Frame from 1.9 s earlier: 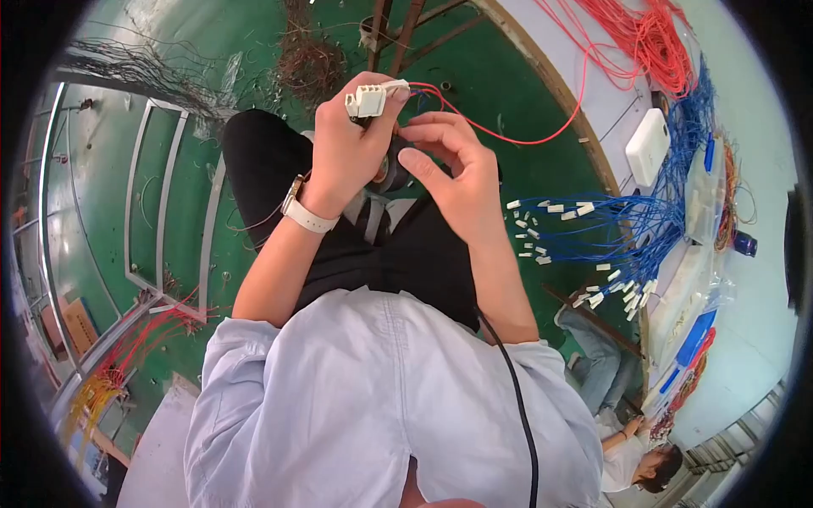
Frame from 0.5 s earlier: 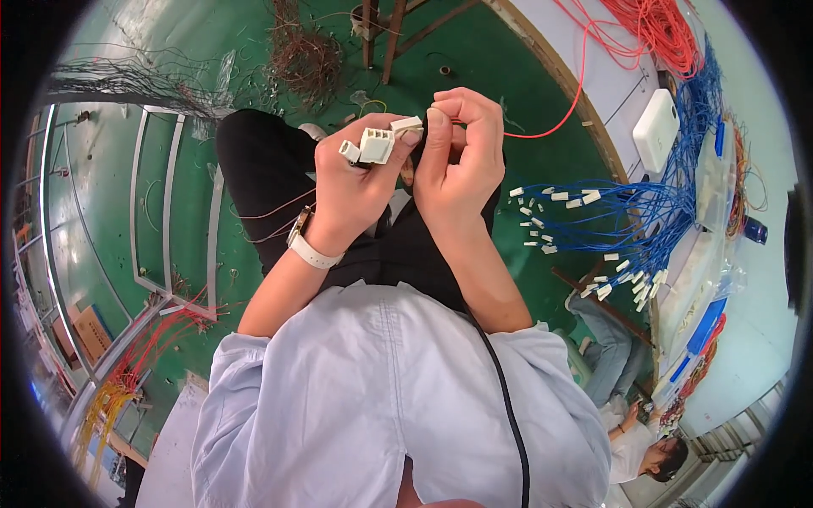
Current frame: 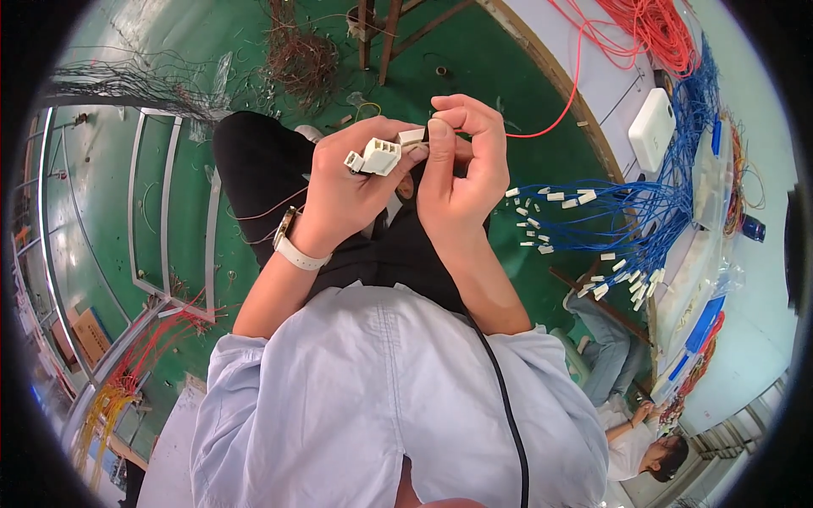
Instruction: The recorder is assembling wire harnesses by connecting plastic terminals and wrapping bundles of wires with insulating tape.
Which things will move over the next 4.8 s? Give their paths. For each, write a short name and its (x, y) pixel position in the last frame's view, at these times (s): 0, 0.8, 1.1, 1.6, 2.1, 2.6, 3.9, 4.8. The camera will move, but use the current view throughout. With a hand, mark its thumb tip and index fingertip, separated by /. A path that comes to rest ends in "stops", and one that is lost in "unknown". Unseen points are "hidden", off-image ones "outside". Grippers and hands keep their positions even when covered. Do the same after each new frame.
multicolored wire harness with white connectors: (400, 145) (407, 165) (386, 147) (394, 132) (370, 142) (386, 196) (369, 183) (350, 178)
black insulating tape roll: (409, 184) (422, 201) (417, 192) (411, 163) (400, 122) (412, 147) (402, 225) (418, 199)
left hand: (415, 148)/(414, 135) (409, 170)/(404, 153) (399, 156)/(391, 155) (395, 125)/(390, 142) (367, 136)/(367, 141) (395, 208)/(388, 205) (352, 191)/(362, 156) (358, 185)/(354, 171)
right hand: (438, 121)/(442, 119) (441, 155)/(423, 147) (416, 156)/(405, 145) (405, 165)/(423, 118) (402, 161)/(436, 122) (414, 202)/(408, 159) (408, 221)/(396, 213) (386, 184)/(394, 184)

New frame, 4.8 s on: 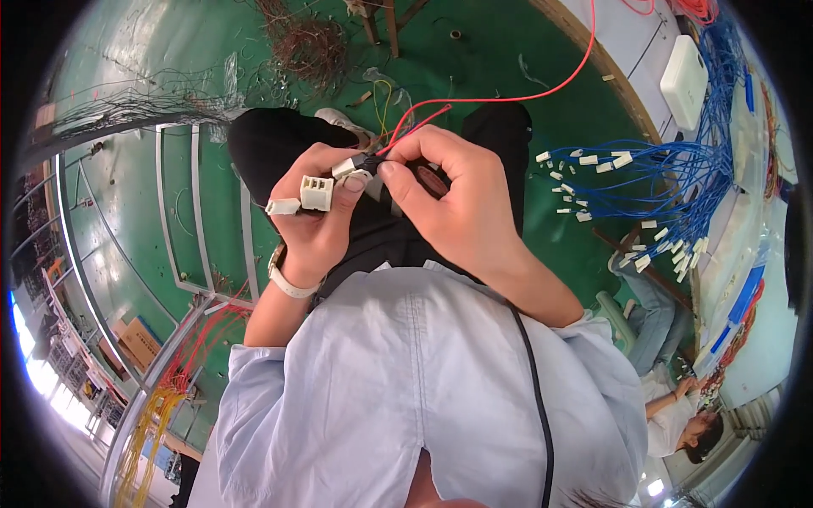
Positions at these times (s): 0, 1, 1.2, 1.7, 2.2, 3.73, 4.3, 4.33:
multicolored wire harness with white connectors: (353, 169) (349, 145) (355, 146) (364, 137) (367, 155) (386, 180) (375, 175) (373, 174)
black insulating tape roll: (429, 182) (419, 171) (422, 178) (421, 152) (424, 160) (443, 147) (425, 200) (423, 197)
left hand: (364, 175)/(358, 161) (353, 152)/(355, 133) (356, 151)/(360, 137) (368, 142)/(360, 143) (355, 152)/(362, 146) (371, 177)/(378, 185) (376, 179)/(366, 187) (378, 179)/(365, 188)
right hand: (392, 170)/(401, 169) (381, 158)/(390, 160) (381, 162)/(387, 161) (393, 149)/(393, 137) (406, 156)/(398, 113) (424, 169)/(420, 91) (430, 214)/(400, 158) (426, 213)/(400, 157)

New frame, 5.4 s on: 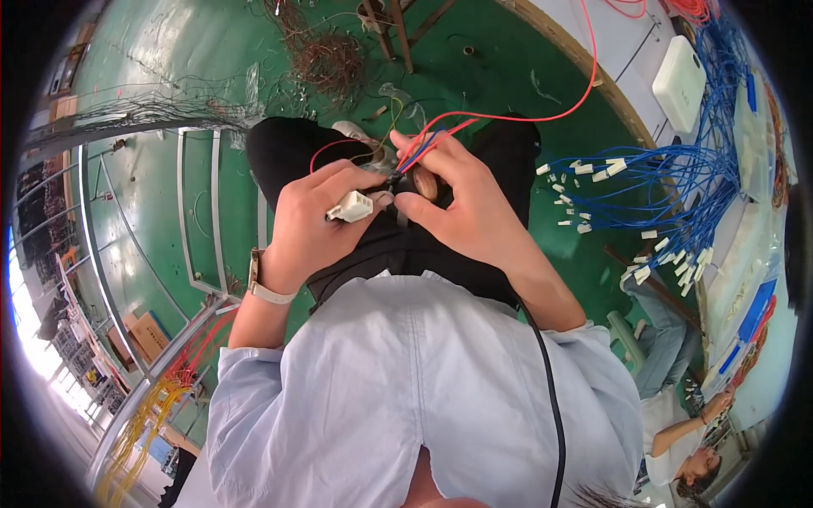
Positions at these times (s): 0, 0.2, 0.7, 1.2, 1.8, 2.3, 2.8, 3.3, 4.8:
multicolored wire harness with white connectors: (381, 190) (377, 219) (362, 217) (358, 224) (348, 214) (365, 202) (381, 187) (402, 168) (433, 187)
black insulating tape roll: (424, 184) (426, 201) (405, 223) (370, 150) (400, 201) (410, 199) (434, 218) hidden hidden
left hand: (380, 198)/(380, 175) (373, 218)/(375, 214) (353, 205)/(362, 209) (350, 235)/(350, 236) (336, 217)/(338, 219) (371, 201)/(382, 193) (379, 185)/(380, 164) (384, 172)/(386, 164) (440, 197)/(436, 194)
right hand: (410, 202)/(400, 140) (419, 220)/(392, 160) (443, 165)/(383, 192) (388, 195)/(375, 129) (407, 207)/(378, 169) (410, 188)/(382, 173) (438, 188)/(400, 203) (403, 154)/(405, 160) (446, 180)/(448, 185)

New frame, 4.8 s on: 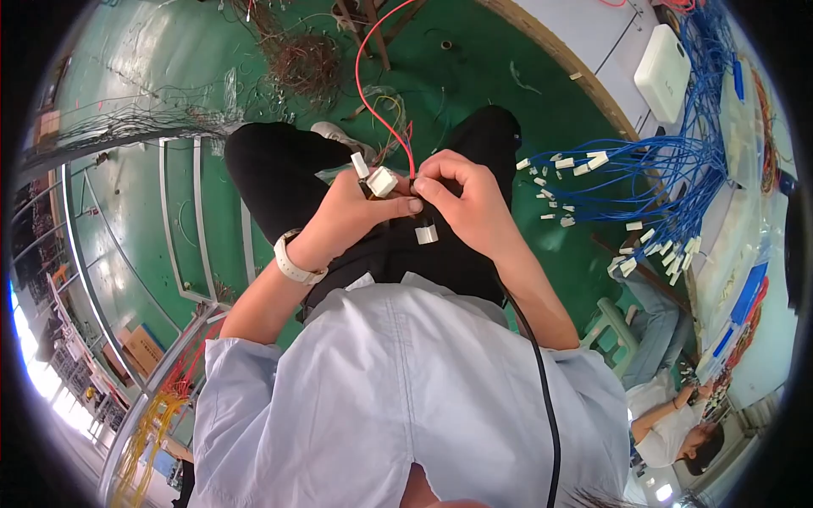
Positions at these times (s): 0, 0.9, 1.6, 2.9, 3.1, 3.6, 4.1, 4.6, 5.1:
multicolored wire harness with white connectors: (409, 190) (350, 218) (369, 240) (326, 254) (336, 241) (327, 239) (324, 222) (324, 270) (321, 265)
black insulating tape roll: hidden (372, 197) (355, 171) (361, 238) (373, 228) (277, 179) (363, 211) (282, 202) (363, 230)
left hand: (417, 200)/(412, 196) (357, 206)/(369, 193) (366, 228)/(368, 245) (320, 258)/(334, 262) (334, 245)/(341, 248) (322, 242)/(345, 255) (311, 214)/(333, 234) (309, 264)/(320, 300) (310, 259)/(320, 291)
right hand: (422, 183)/(425, 187) (386, 154)/(350, 148) (386, 191)/(367, 140) (381, 245)/(344, 205) (380, 253)/(346, 215) (334, 206)/(315, 168) (356, 220)/(336, 180) (340, 226)/(313, 169) (380, 263)/(332, 211)

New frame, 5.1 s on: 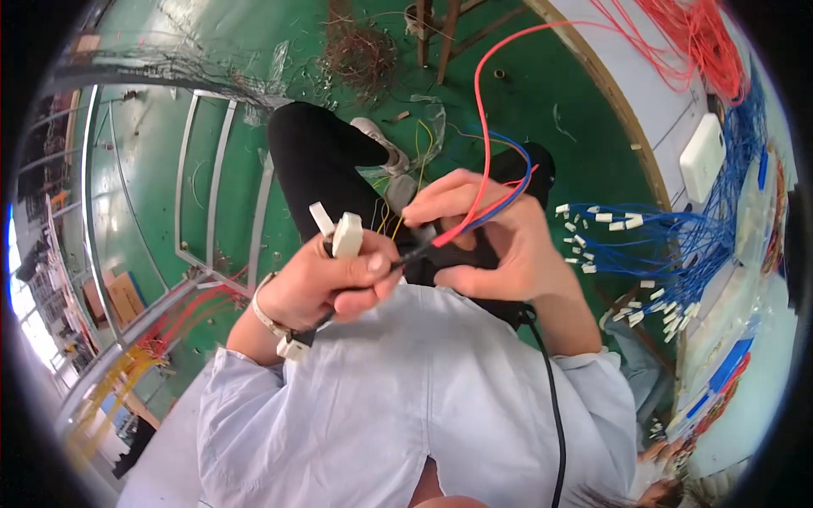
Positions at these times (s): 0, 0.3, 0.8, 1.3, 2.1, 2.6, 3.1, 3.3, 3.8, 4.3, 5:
multicolored wire harness with white connectors: (396, 263) (409, 252) (425, 211) (446, 222) (414, 352) (365, 195) (288, 257) (302, 292) (376, 216) (408, 214) (399, 206)
black insulating tape roll: (447, 239) (391, 162) (462, 207) (464, 162) hidden hidden hidden hidden hidden hidden hidden
left hand: (389, 254)/(385, 288) (391, 251)/(383, 295) (414, 202)/(412, 219) (442, 206)/(443, 237) (393, 348)/(392, 344) (324, 166)/(333, 177) (181, 203)/(194, 229) (231, 247)/(239, 255) (374, 179)/(396, 190) (392, 223)/(404, 221) (380, 221)/(388, 220)
right hand: (451, 273)/(426, 214) (425, 230)/(424, 164) (450, 231)/(439, 177) (465, 200)/(449, 165) (513, 336)/(528, 331) (412, 214)/(418, 179) (381, 276)/(358, 244) (604, 125)/(585, 111) (392, 275)/(391, 277) (504, 149)/(493, 135) (650, 115)/(615, 69)

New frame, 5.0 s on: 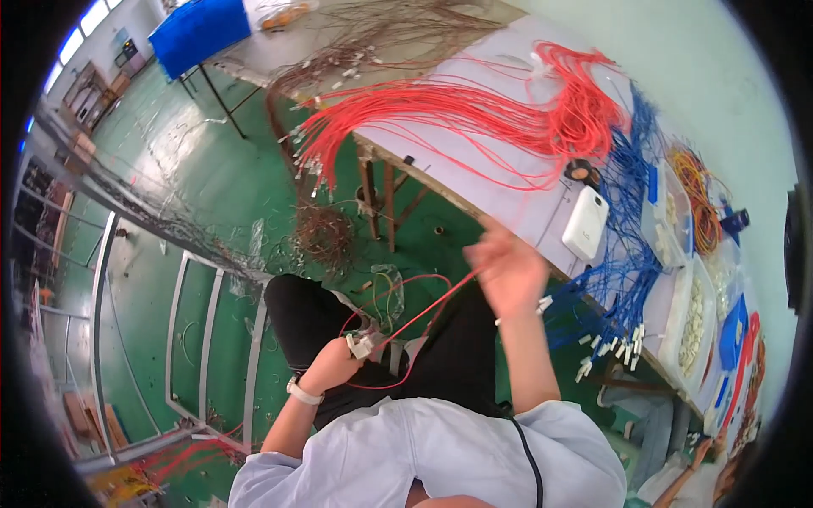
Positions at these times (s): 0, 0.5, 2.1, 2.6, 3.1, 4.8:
multicolored wire harness with white connectors: (379, 345) (339, 316) hidden (276, 179) (351, 209) (195, 252)
left hand: (366, 363)/(372, 362) (333, 296)/(354, 300) unknown
right hand: (524, 232)/(495, 213) (373, 359)/(388, 370) (414, 356)/(424, 300) (235, 189)/(240, 129) (459, 194)/(444, 215) (340, 312)/(361, 237)

